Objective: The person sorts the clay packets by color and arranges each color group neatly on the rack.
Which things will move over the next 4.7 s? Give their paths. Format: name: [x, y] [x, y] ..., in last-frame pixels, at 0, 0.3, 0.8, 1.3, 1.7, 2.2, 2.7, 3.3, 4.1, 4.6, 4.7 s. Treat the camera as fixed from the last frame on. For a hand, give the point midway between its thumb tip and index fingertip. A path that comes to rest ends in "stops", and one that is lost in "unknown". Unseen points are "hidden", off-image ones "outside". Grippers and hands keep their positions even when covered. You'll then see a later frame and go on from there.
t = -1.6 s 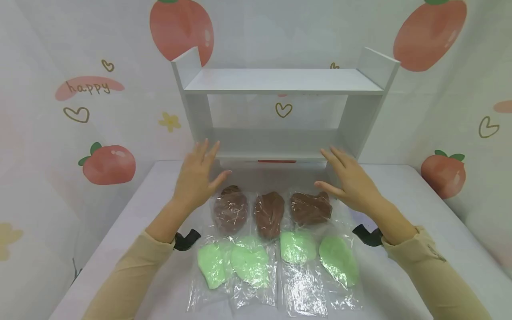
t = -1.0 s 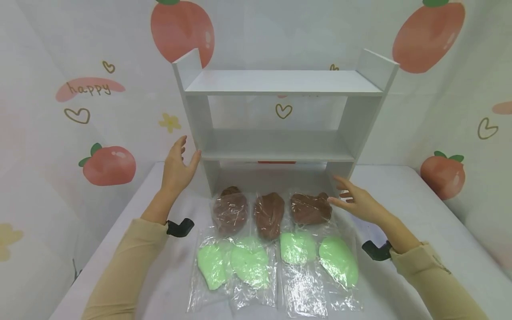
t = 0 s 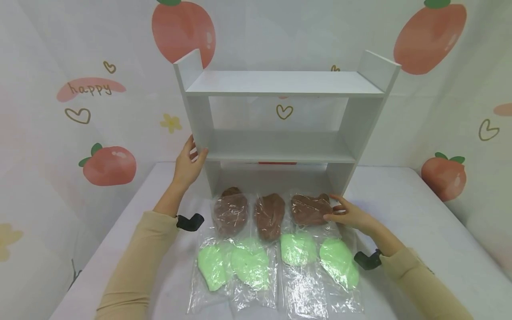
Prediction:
brown clay packet: [310, 210] [310, 210] [310, 211] [310, 209] [310, 207] [309, 202] [305, 198] [303, 195] [302, 185] [303, 172] [303, 166]
right hand: [326, 206] [323, 208] [322, 210] [324, 206] [325, 204] [325, 198] [322, 194] [320, 190] [322, 180] [326, 168] [327, 163]

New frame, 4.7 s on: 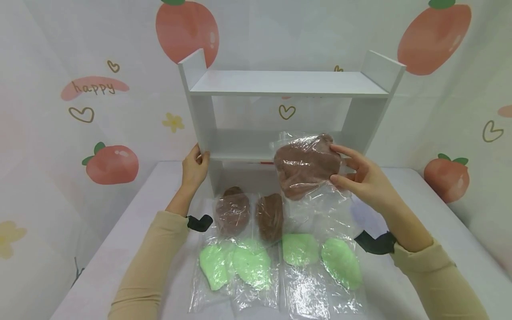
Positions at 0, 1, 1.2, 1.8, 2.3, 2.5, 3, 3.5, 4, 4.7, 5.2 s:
brown clay packet: [306, 166] [303, 129] [298, 120] [285, 102] [270, 89] [265, 85] [250, 81] [240, 76] [231, 79] [223, 77] [221, 77]
right hand: [330, 163] [331, 130] [327, 122] [313, 102] [294, 89] [288, 85] [272, 79] [260, 71] [251, 74] [241, 72] [242, 71]

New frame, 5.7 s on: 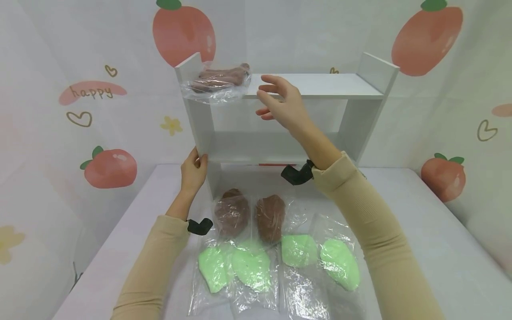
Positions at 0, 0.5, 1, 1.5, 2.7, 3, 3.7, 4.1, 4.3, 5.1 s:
right hand: [257, 83] [264, 120] [278, 166] [287, 190] [280, 211] [274, 216] [274, 217] [279, 214] [281, 212] [284, 211]

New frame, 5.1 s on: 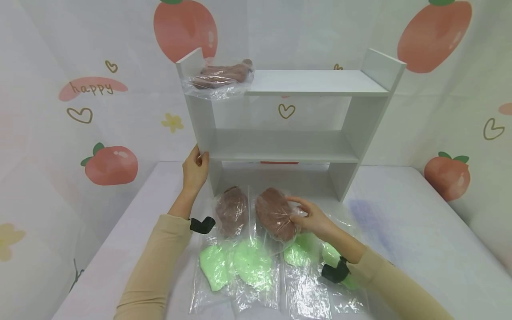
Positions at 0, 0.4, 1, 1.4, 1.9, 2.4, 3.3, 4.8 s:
brown clay packet: [275, 215] [277, 210] [277, 203] [279, 200] [284, 192] [290, 181] [295, 158] [304, 80]
right hand: [286, 209] [289, 207] [292, 200] [293, 197] [299, 191] [306, 181] [314, 161] [324, 83]

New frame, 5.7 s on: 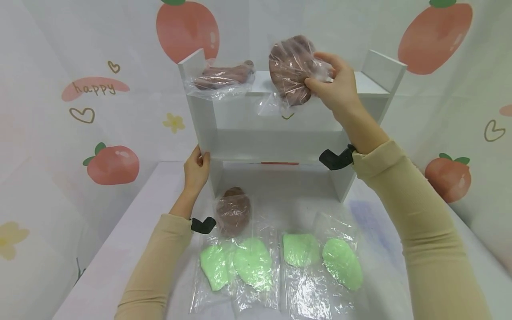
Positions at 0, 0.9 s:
brown clay packet: [292, 70] [278, 75]
right hand: [308, 65] [295, 66]

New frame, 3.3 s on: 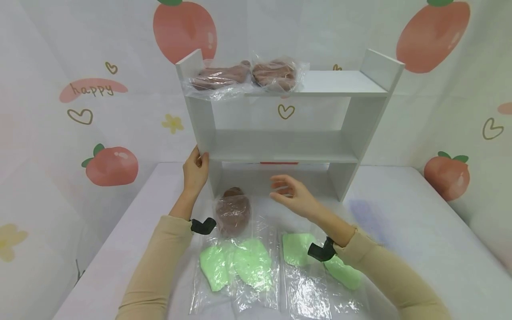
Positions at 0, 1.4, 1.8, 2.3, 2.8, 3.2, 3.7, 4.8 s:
brown clay packet: [233, 212] [233, 212] [233, 212] [234, 212] [234, 215] [236, 217] [240, 216] [252, 214]
right hand: [268, 188] [239, 211] [237, 213] [238, 216] [240, 215] [242, 214] [246, 211] [263, 209]

